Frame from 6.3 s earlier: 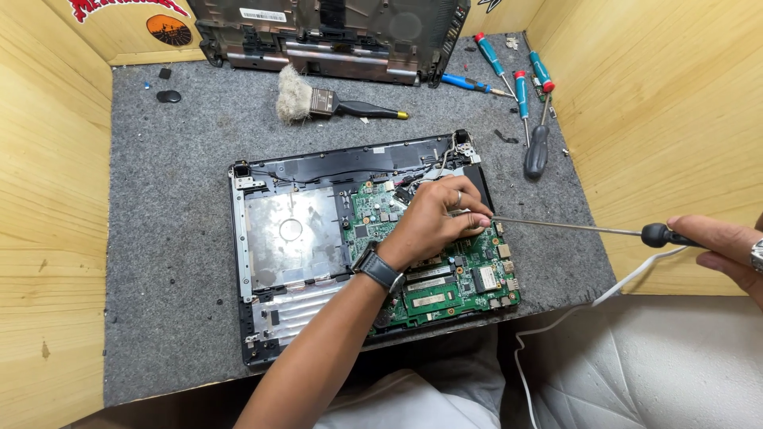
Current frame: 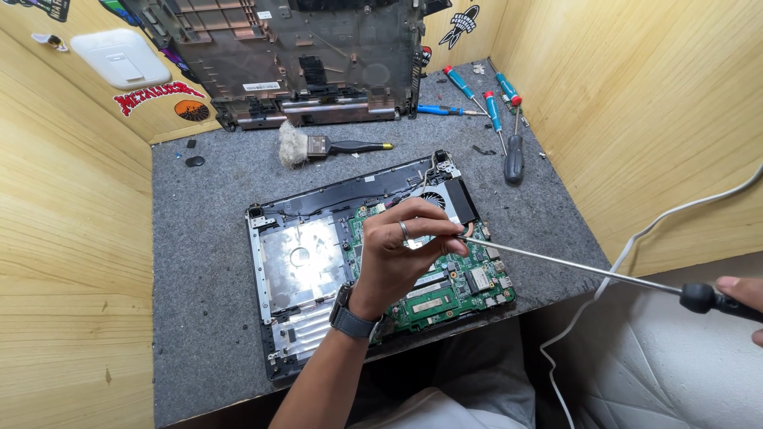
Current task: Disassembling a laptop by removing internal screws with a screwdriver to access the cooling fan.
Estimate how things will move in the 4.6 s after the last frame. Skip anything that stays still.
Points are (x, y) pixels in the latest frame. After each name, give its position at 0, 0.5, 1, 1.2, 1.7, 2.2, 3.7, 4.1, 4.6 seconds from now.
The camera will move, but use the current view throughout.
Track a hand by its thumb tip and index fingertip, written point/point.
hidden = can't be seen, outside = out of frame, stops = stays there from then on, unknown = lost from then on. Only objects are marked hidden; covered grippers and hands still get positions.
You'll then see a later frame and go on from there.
long black-handled screwdriver: hidden hidden (684, 270) (661, 270) (627, 265) (633, 269) (613, 265) (608, 261) (581, 251)
left hand: (471, 242)/(465, 230) (473, 246)/(465, 218) (469, 271)/(477, 252) (457, 263)/(472, 257) (460, 265)/(479, 251) (461, 266)/(479, 251) (469, 261)/(478, 246) (468, 265)/(481, 244) (465, 269)/(481, 242)

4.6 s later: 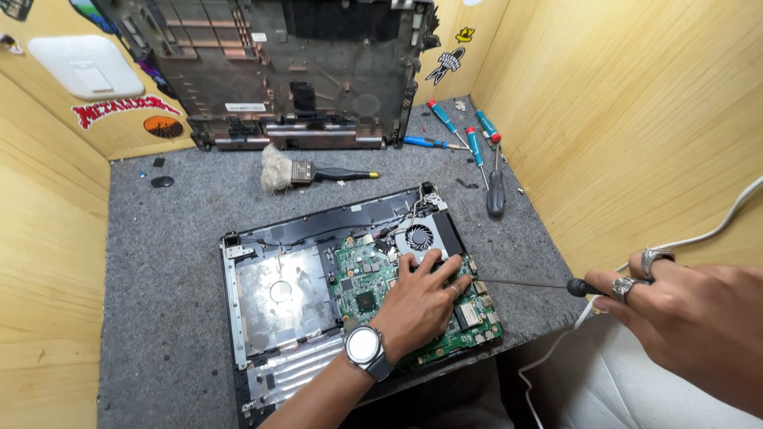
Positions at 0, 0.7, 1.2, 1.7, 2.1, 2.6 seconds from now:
long black-handled screwdriver: (566, 286) (568, 275) (562, 280) (601, 254) (616, 342) (540, 269)
left hand: (452, 301)/(466, 273) (451, 298)/(464, 272) (453, 297)/(466, 278) (449, 296)/(462, 275) (452, 308)/(473, 280) (339, 339)/(342, 297)
right hand: (599, 301)/(590, 277) (598, 281)/(592, 272) (592, 289)/(591, 274) (660, 280)/(630, 276) (670, 381)/(645, 358) (564, 300)/(550, 291)

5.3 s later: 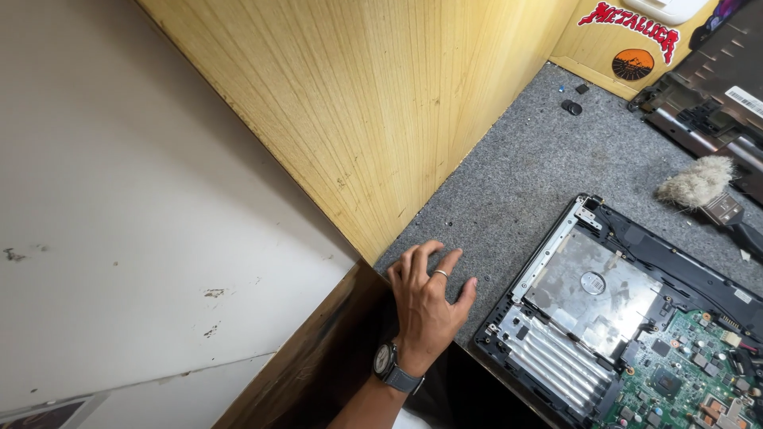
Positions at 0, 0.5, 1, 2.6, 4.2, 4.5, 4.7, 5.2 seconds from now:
opened laptop with exposed motherboard: (650, 340) (650, 340) (650, 340) hidden hidden hidden hidden (492, 265)
left hand: (475, 279)/(460, 258) (496, 270)/(475, 222) (494, 288)/(495, 238) unknown

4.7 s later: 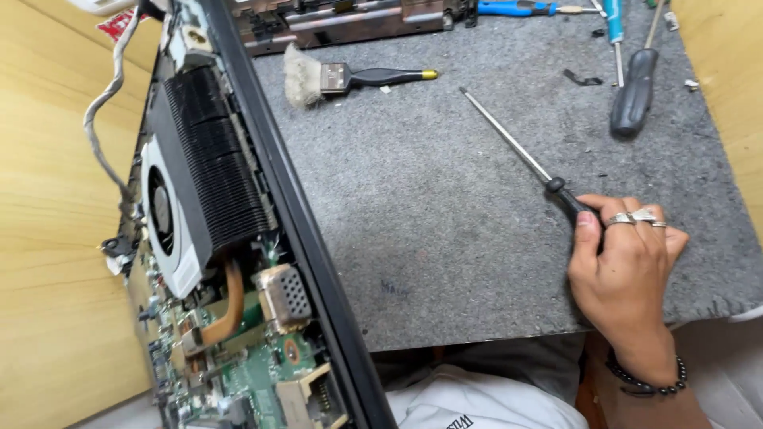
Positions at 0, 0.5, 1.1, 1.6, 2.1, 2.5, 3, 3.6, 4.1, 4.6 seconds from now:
long black-handled screwdriver: (547, 179) (550, 218) stops
opened laptop with exposed motherboard: hidden (225, 295) (390, 263) (392, 255) (375, 247) (335, 267) (354, 255) (354, 254) (357, 251) (357, 237)
right hand: (586, 220)/(579, 209) (595, 235)/(597, 206) (462, 345)/(482, 366) (525, 331)/(519, 324) (472, 295)/(458, 294) (370, 230)/(365, 229) (346, 189)/(345, 190) (360, 177)/(357, 182) (348, 151)/(351, 156) (540, 114)/(537, 101)

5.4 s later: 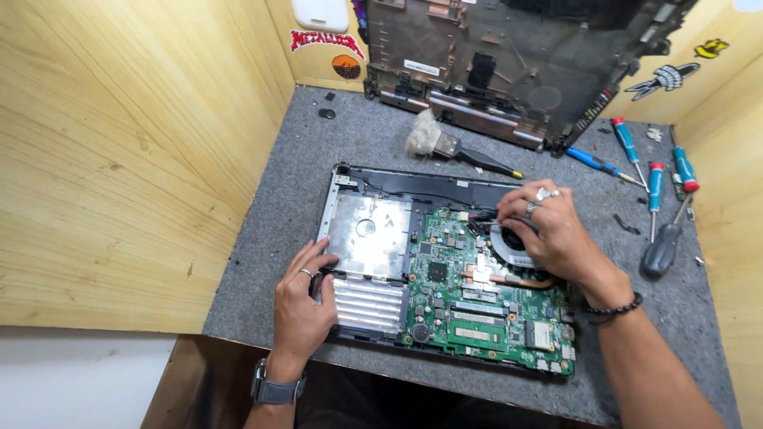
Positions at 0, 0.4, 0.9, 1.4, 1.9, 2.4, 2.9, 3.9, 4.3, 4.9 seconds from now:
long black-handled screwdriver: (570, 295) (570, 295) (570, 295) (570, 295) (590, 284) (616, 220) (600, 224) (511, 163) (598, 199) (594, 212)
left hand: (327, 278)/(339, 258) (329, 273)/(337, 253) (329, 272)/(334, 252) (330, 272)/(334, 252) (328, 272)/(332, 254) (412, 272)/(420, 214) (410, 282)/(425, 219) (521, 159)/(529, 170) (501, 231)/(530, 225) (514, 252)/(528, 241)
right hand: (503, 220)/(502, 222) (522, 209)/(514, 208) (502, 284)/(493, 268) (535, 240)/(535, 231) (581, 288)/(581, 251) (610, 187)/(600, 162) (600, 196)/(582, 191) (554, 211)/(564, 195) (663, 184)/(657, 173) (664, 198)/(665, 163)

